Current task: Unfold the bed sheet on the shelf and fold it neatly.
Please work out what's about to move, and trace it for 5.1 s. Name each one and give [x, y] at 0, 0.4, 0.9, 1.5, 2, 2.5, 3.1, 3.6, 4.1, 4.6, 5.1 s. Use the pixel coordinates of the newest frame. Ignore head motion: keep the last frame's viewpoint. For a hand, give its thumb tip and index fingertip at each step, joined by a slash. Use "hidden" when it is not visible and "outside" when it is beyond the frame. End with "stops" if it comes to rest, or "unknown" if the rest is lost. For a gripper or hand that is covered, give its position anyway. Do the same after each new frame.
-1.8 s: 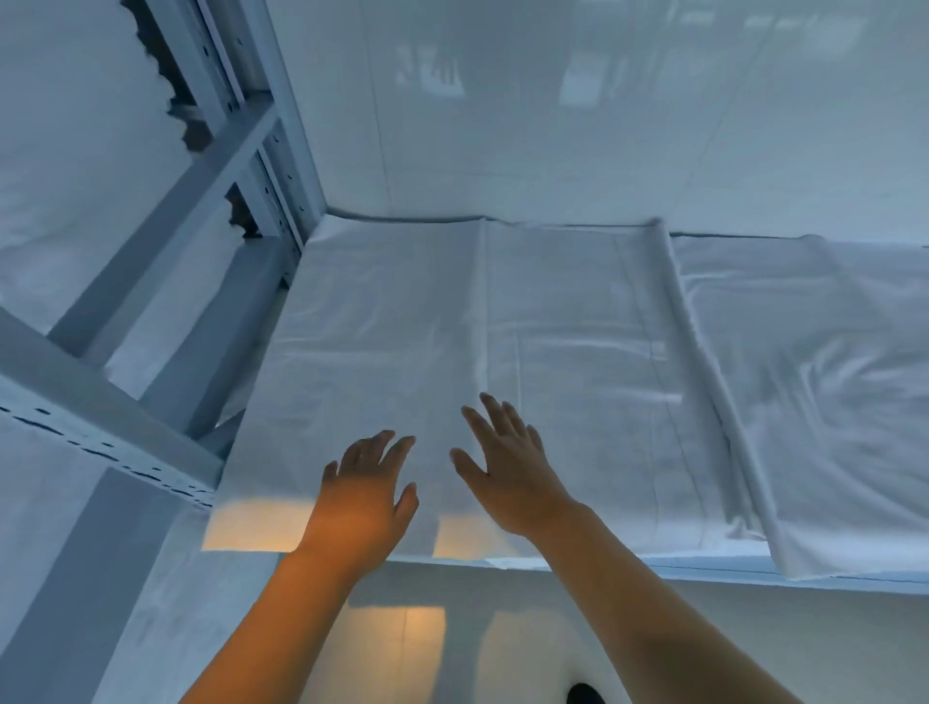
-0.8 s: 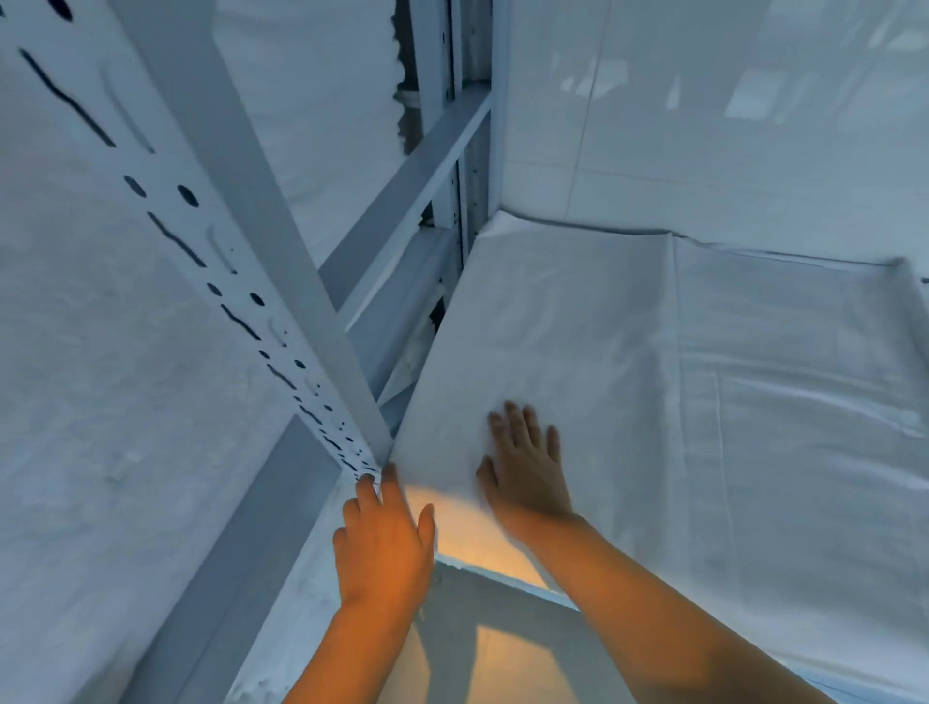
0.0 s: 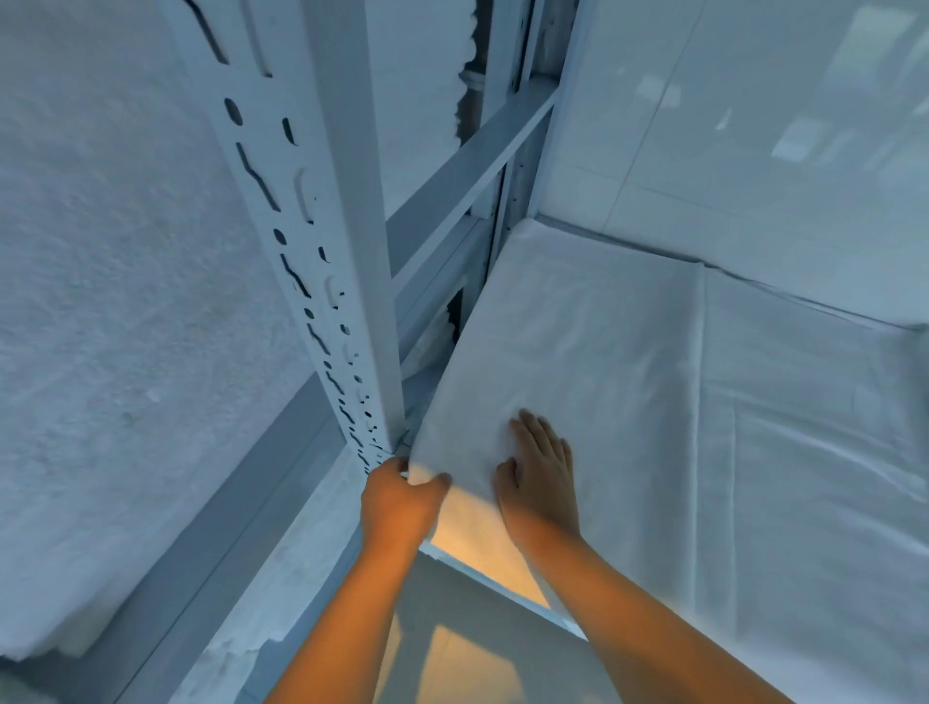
smooth white bed sheet: [668, 457] [679, 462] [667, 433] [684, 440] [720, 465] [734, 503] [709, 484] [630, 447] [622, 433] [627, 437] [634, 440]
left hand: [446, 472]/[429, 479] [427, 458]/[422, 470] [493, 520]/[501, 483] [578, 577]/[570, 529] outside outside [805, 589]/[790, 521] [672, 532]/[661, 474] [900, 684]/[819, 589] outside/[865, 647] [703, 543]/[695, 490]
right hand: [516, 460]/[517, 420] [497, 454]/[502, 422] [478, 325]/[505, 320] [555, 308]/[551, 307] [827, 310]/[824, 253] outside [875, 476]/[880, 442] [799, 466]/[796, 417] [816, 475]/[815, 435] [829, 512]/[835, 471] [805, 518]/[818, 474]

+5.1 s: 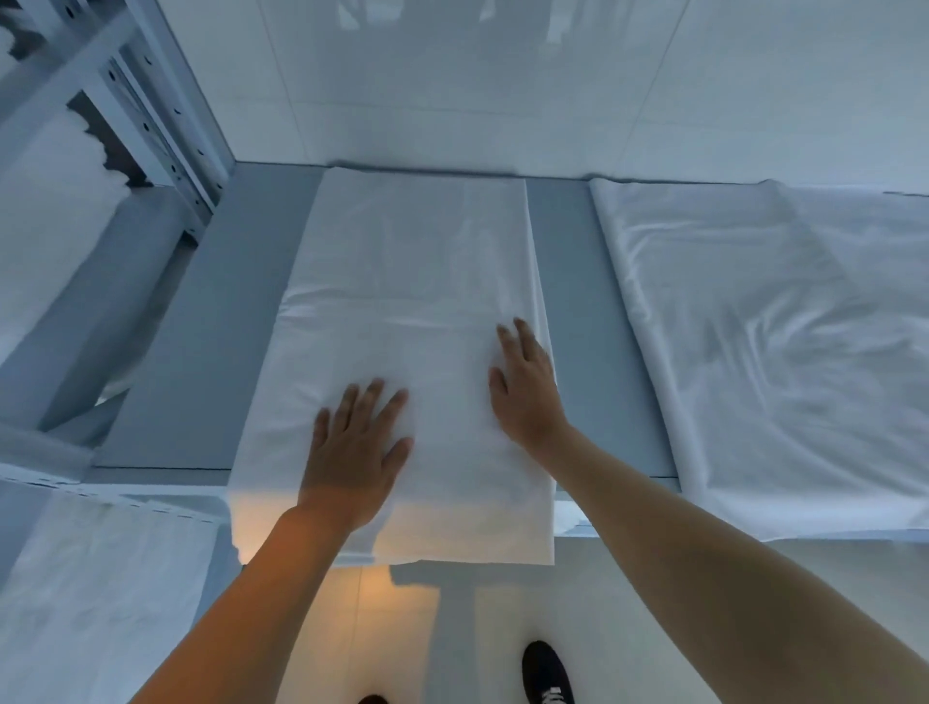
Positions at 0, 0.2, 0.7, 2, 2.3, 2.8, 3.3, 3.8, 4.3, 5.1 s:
smooth white bed sheet: [406, 356] [401, 362] [400, 370] [408, 389] [412, 390] [419, 405] [415, 414] [396, 160] [423, 384] [425, 398]
left hand: [404, 433]/[399, 388] [417, 437]/[403, 389] [419, 454]/[402, 403] [359, 461]/[357, 406] [361, 511]/[367, 423] [360, 511]/[369, 428] [303, 547]/[337, 485] [235, 156]/[265, 81] [376, 495]/[361, 425] [381, 446]/[386, 397]
right hand: [500, 372]/[506, 329] [522, 421]/[528, 375] [541, 490]/[558, 451] [460, 467]/[466, 409] [462, 511]/[460, 410] [456, 513]/[450, 421] [494, 538]/[462, 463] [552, 132]/[503, 68] [490, 497]/[470, 425] [463, 355]/[467, 312]

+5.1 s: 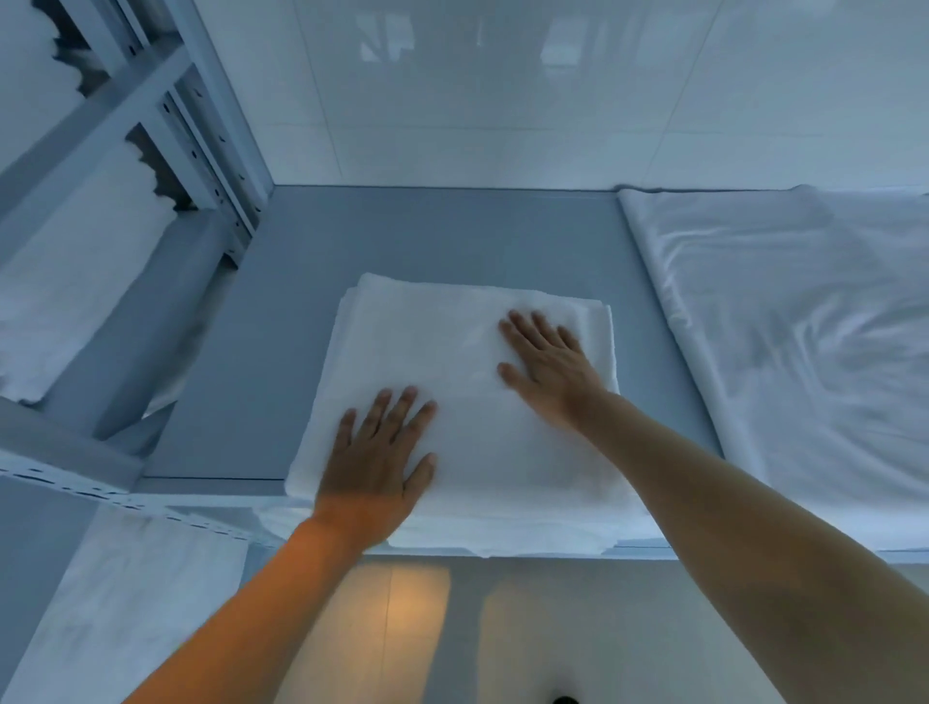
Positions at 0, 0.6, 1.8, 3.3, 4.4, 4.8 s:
smooth white bed sheet: [467, 406] [435, 356] [342, 300] hidden [312, 298] [312, 298]
wrinkled white bed sheet: [813, 348] [813, 348] [813, 348] outside [741, 358] [697, 362]
left hand: [426, 455]/[428, 406] [431, 447]/[416, 400] [265, 373]/[264, 336] [768, 415]/[750, 373] [549, 418]/[549, 375] [512, 409]/[513, 371]
right hand: [504, 363]/[506, 320] [451, 412]/[475, 368] [331, 365]/[340, 322] [794, 416]/[796, 370] [575, 420]/[591, 373] [542, 374]/[555, 348]

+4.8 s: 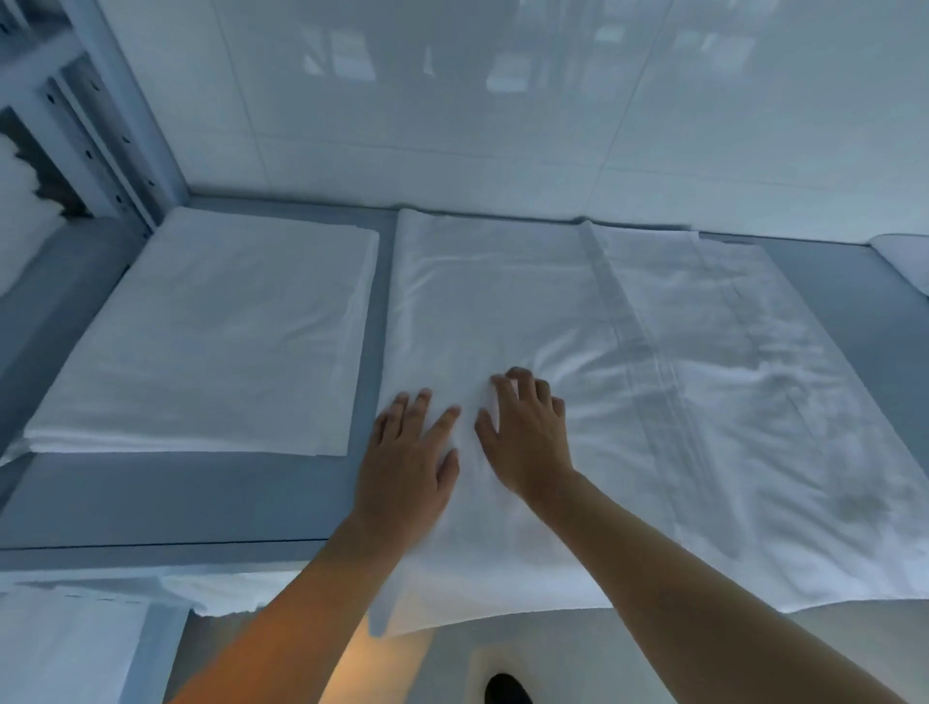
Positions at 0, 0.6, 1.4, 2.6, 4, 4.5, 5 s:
wrinkled white bed sheet: [639, 406] [580, 374] [626, 398] [912, 431] [840, 437] [885, 444] [926, 465]
left hand: [450, 449]/[452, 407] [419, 459]/[372, 424] [439, 473]/[421, 486] outside [765, 465]/[719, 415] [814, 490]/[772, 434] [839, 537]/[790, 476]
right hand: [483, 411]/[496, 381] [380, 305]/[406, 289] [434, 294]/[433, 289] [869, 298]/[847, 256] [783, 395]/[771, 353] [832, 469]/[811, 419] [862, 529]/[843, 468]

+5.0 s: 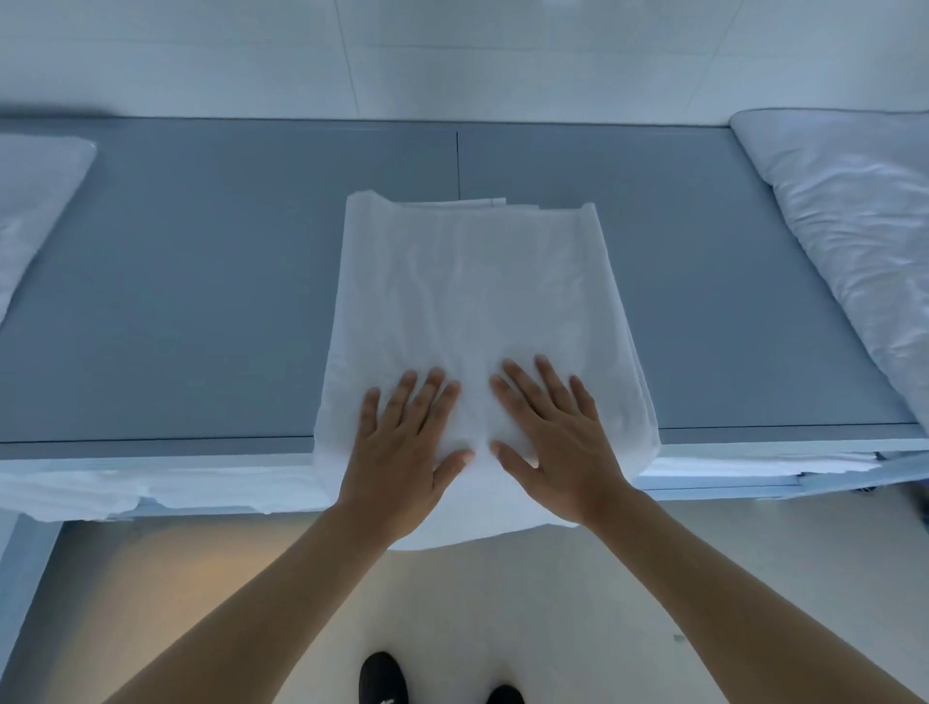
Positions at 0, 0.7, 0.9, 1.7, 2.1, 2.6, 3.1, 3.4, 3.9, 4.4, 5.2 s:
wrinkled white bed sheet: [482, 363] [481, 360] [481, 362] [467, 384] [477, 25] [443, 334] [442, 335] [447, 325] [422, 339] [392, 362] [390, 374]
left hand: [465, 446]/[448, 385] [416, 475]/[428, 393] [420, 478]/[424, 378] [362, 426]/[389, 378] outside [395, 431]/[389, 409] [418, 380]/[401, 330] [381, 343]/[394, 301] [360, 340]/[347, 303] [295, 327]/[306, 290] [293, 366]/[270, 327]
right hand: [497, 438]/[502, 375] [529, 472]/[525, 386] [531, 475]/[520, 368] [563, 419]/[550, 371] outside [513, 387]/[512, 379] [491, 280]/[495, 237] [496, 309]/[495, 262] [422, 370]/[448, 323] [395, 251]/[412, 208] [405, 360]/[439, 305]

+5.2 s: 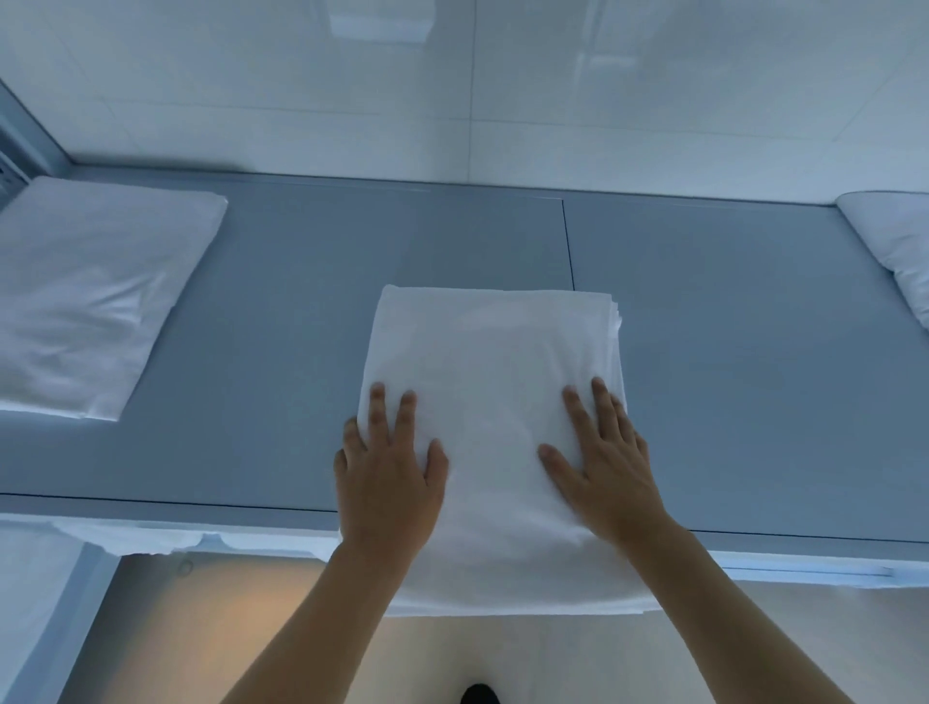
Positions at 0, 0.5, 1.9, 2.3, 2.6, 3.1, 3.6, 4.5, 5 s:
wrinkled white bed sheet: [496, 443] [400, 396] [204, 310] [90, 275] [112, 302] [94, 294] [94, 294] hidden hidden
left hand: [431, 443]/[403, 398] [315, 390]/[291, 350] [15, 244]/outside outside outside [59, 262]/[70, 236] [400, 291]/[400, 245] [797, 365]/[784, 314] outside
right hand: [547, 446]/[573, 387] [428, 387]/[462, 338] [213, 249]/[235, 203] [72, 224]/[108, 186] [94, 288]/[140, 258] [194, 291]/[243, 258] [530, 329]/[582, 298] outside outside

